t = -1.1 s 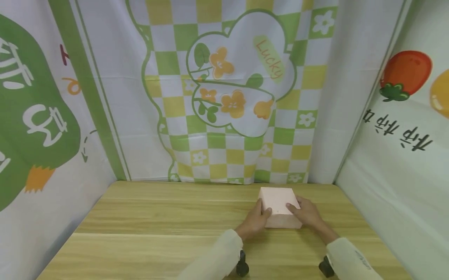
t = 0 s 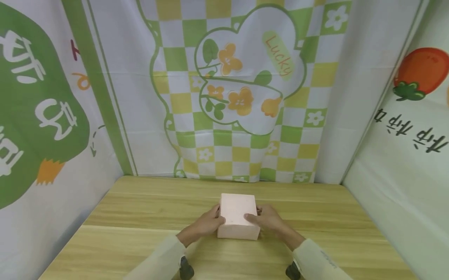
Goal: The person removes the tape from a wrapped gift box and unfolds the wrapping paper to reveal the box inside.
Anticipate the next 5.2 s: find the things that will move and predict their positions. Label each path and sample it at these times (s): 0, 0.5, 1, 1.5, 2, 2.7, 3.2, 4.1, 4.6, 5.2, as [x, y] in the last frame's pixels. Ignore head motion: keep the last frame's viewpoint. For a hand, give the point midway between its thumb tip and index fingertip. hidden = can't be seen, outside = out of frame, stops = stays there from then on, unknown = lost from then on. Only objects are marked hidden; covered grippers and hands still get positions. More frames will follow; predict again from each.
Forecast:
pink wrapping paper: [238, 215] [235, 212] [232, 208] [232, 210] [232, 209] [234, 219] stops
left hand: [226, 209] [226, 206] [220, 200] [220, 193] [221, 200] [224, 213] [234, 217] stops
right hand: [250, 213] [247, 210] [248, 195] [250, 195] [250, 200] [250, 208] [248, 211] [250, 210] stops

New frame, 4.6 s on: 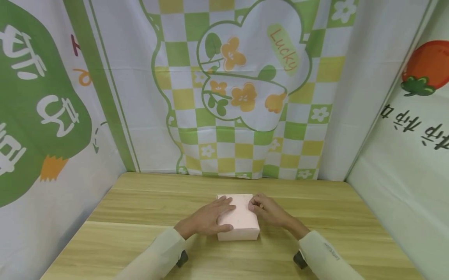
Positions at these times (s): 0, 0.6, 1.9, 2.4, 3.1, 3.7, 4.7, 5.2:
right hand: [253, 208] [255, 208] [262, 212] [258, 204] [254, 213] stops

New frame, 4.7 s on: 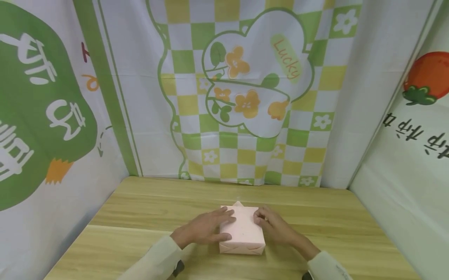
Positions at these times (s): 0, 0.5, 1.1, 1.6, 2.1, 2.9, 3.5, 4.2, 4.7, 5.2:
right hand: [257, 220] [258, 221] [259, 220] [267, 220] [265, 216] [260, 208] [255, 222] stops

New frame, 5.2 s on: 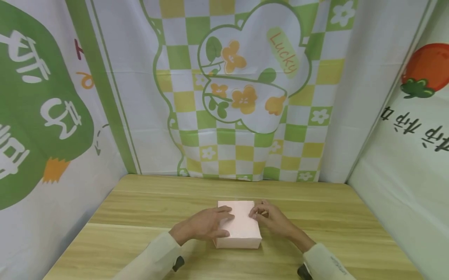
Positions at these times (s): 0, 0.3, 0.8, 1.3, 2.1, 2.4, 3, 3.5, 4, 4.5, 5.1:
pink wrapping paper: [238, 223] [237, 224] [237, 224] [237, 223] [238, 222] [237, 221] [237, 222] [236, 219] [236, 221] [237, 221] [236, 242]
right hand: [254, 216] [258, 213] [262, 211] [262, 211] [268, 205] [259, 215] [260, 231] [266, 235] [259, 225] [262, 224] [265, 247]

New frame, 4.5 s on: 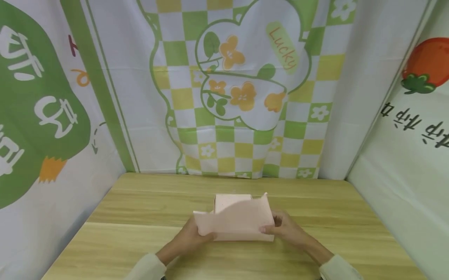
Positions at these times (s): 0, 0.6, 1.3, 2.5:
pink wrapping paper: [236, 219] [236, 240] [235, 248] [235, 246]
left hand: [222, 227] [216, 243] [219, 232] [219, 224]
right hand: [262, 222] [264, 245] [258, 231] [258, 222]

